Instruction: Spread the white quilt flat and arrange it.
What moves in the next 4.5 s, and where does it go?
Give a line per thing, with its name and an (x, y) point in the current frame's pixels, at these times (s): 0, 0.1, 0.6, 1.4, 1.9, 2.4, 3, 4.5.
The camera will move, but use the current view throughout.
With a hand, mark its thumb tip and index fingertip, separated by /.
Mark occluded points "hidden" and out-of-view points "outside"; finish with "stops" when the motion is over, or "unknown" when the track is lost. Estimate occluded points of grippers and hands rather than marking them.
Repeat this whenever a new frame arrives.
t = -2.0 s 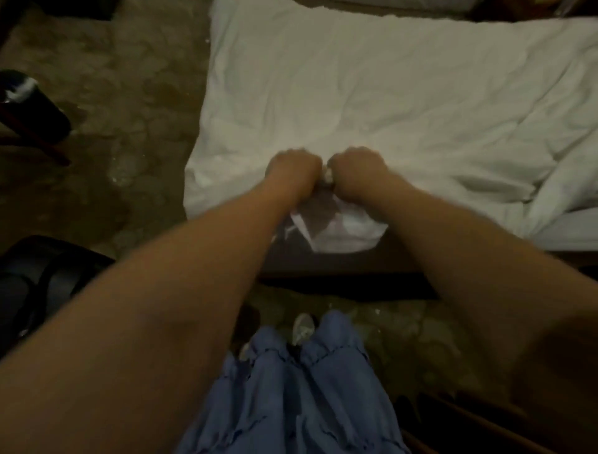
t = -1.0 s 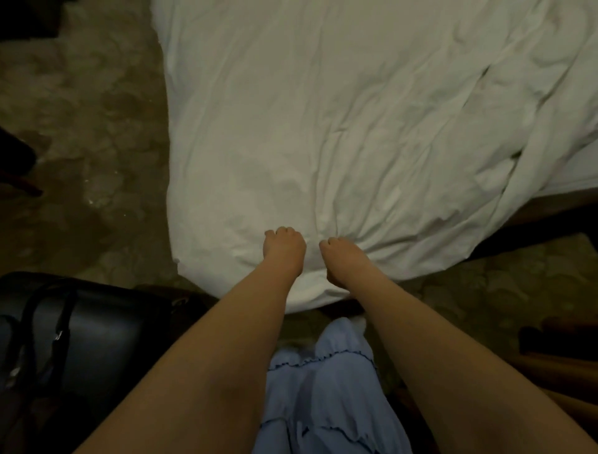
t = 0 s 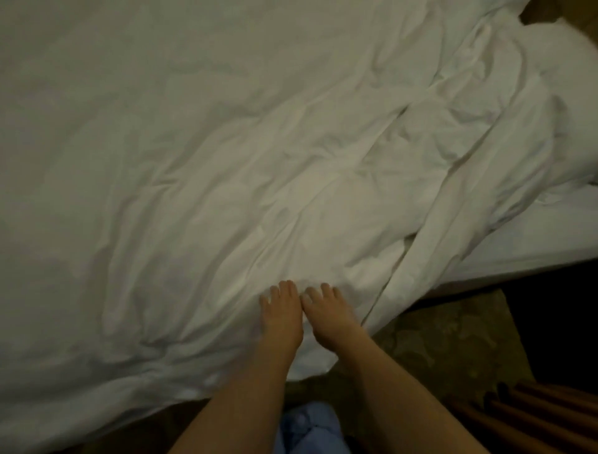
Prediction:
white quilt: (252, 159) (256, 168) (250, 177) (262, 199) (284, 189) (311, 173) (323, 189) (418, 221)
left hand: (297, 317)/(291, 282) (299, 317)/(288, 278) (305, 303)/(300, 295) (300, 308)/(294, 300) (323, 371)/(312, 351) (440, 309)/(412, 272) (434, 288)/(426, 278) (589, 442)/(563, 414)
right hand: (317, 315)/(303, 286) (320, 312)/(303, 276) (310, 292)/(308, 290) (312, 307)/(310, 300) (349, 365)/(332, 337) (433, 284)/(414, 258) (452, 279)/(432, 259) outside

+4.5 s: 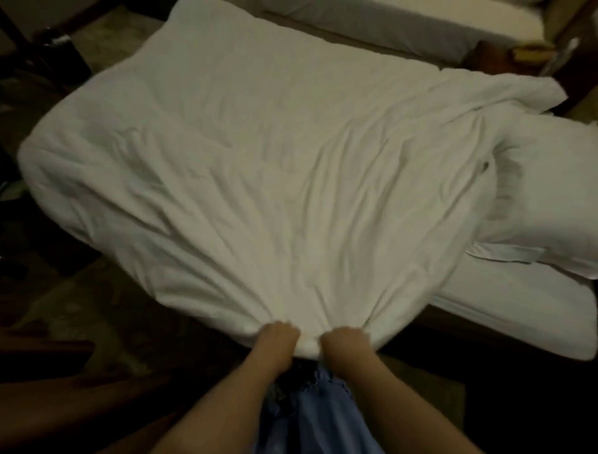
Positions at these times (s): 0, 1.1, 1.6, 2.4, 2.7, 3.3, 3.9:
white quilt: (276, 159) (294, 145) (312, 143) (342, 182) (349, 185) (344, 151) (338, 138)
left hand: (290, 342)/(294, 325) (330, 300)/(330, 283) (361, 304)/(343, 272) (409, 295)/(400, 262) (405, 294)/(406, 281) (433, 286)/(426, 272) (443, 262)/(441, 244)
right hand: (328, 355)/(325, 341) (336, 291)/(336, 280) (387, 277)/(382, 266) (428, 292)/(417, 276) (425, 294)/(419, 275) (436, 280)/(435, 270) (458, 265)/(449, 254)

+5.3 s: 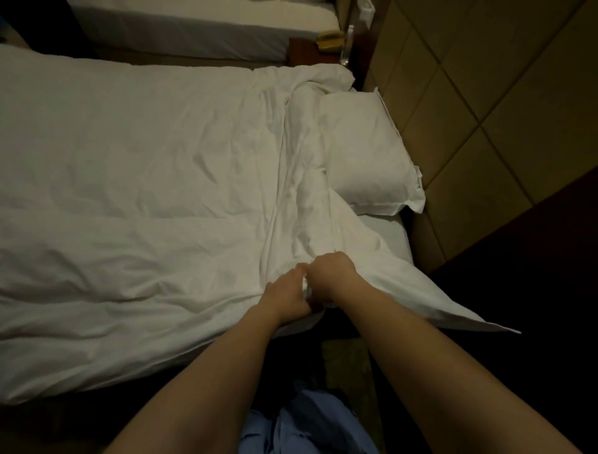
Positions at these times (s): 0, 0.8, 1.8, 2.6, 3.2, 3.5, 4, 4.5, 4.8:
white quilt: (159, 211) (217, 175) (278, 168) (348, 123) (372, 130) (364, 147) (352, 158) (212, 194) (212, 194)
left hand: (319, 299)/(310, 266) (317, 251)/(323, 238) (327, 236)/(333, 236) (419, 180)/(422, 184) (450, 170)/(445, 170) (435, 200)/(430, 200) (419, 206)/(423, 207) (379, 168)/(389, 162) (323, 160)/(332, 149)
right hand: (308, 283)/(310, 271) (338, 273)/(345, 262) (329, 236)/(334, 239) (422, 210)/(428, 216) (458, 213)/(459, 219) (433, 242)/(441, 246) (418, 256)/(419, 259) (390, 192)/(402, 182) (353, 180)/(356, 171)

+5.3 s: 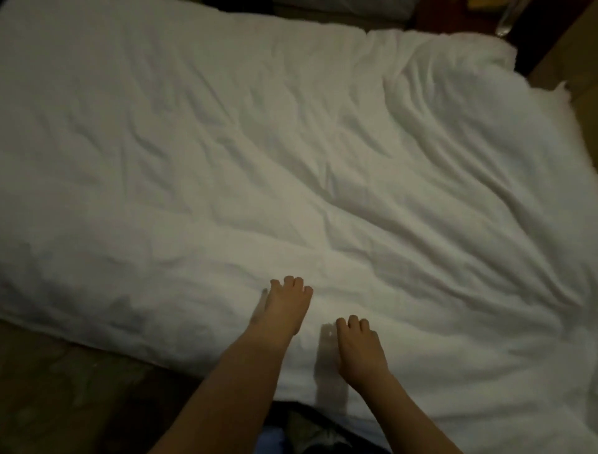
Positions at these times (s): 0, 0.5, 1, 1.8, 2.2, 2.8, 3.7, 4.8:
white quilt: (271, 197) (271, 197) (271, 197) (271, 197) (449, 89) (467, 79) (463, 119) (259, 175)
left hand: (290, 308)/(307, 278) (298, 362)/(320, 326) (347, 314)/(364, 294) outside (529, 165)/(530, 159) (538, 145)/(531, 142) (586, 160)/(591, 155) (564, 211)/(578, 197)
right hand: (346, 341)/(337, 320) (328, 369)/(328, 348) (404, 335)/(404, 321) outside (531, 161)/(532, 170) (549, 159)/(558, 159) (574, 200)/(575, 203) (571, 211)/(574, 224)

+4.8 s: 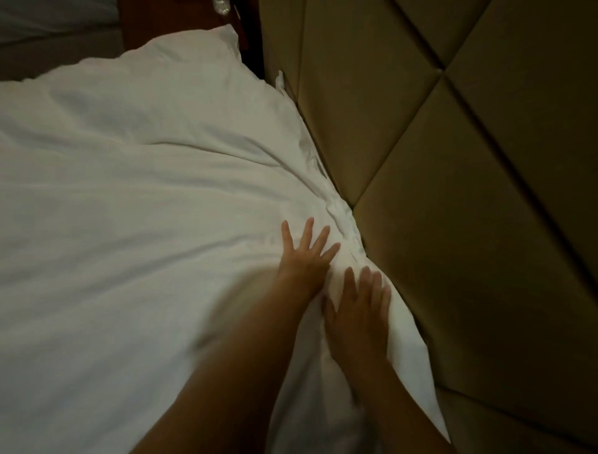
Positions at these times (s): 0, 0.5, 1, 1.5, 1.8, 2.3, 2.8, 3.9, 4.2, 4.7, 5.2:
white quilt: (149, 243) (149, 243) (149, 243) (149, 243) (149, 243) (149, 243) (149, 243) hidden outside hidden hidden
left hand: (330, 269)/(338, 239) (365, 307)/(368, 269) (203, 422)/(192, 375) outside unknown
right hand: (323, 290)/(344, 284) (346, 338)/(363, 320) (243, 415)/(244, 385) outside unknown

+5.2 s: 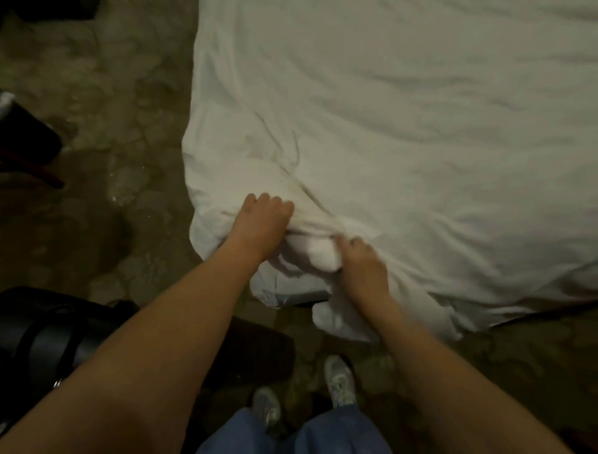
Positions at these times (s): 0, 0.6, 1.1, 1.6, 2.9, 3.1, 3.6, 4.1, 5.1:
white quilt: (411, 140) (432, 140) (437, 122) (425, 160) (425, 160) (425, 160) (425, 160) (425, 160) outside
left hand: (277, 217)/(285, 201) (321, 222)/(329, 208) (287, 207)/(294, 195) (205, 366)/(214, 339) (167, 58)/(177, 53) (146, 14)/(153, 13) unknown
right hand: (342, 270)/(338, 236) (347, 248)/(356, 227) (325, 253)/(326, 233) (236, 422)/(240, 390) (221, 58)/(218, 51) (208, 13)/(216, 7) outside outside outside

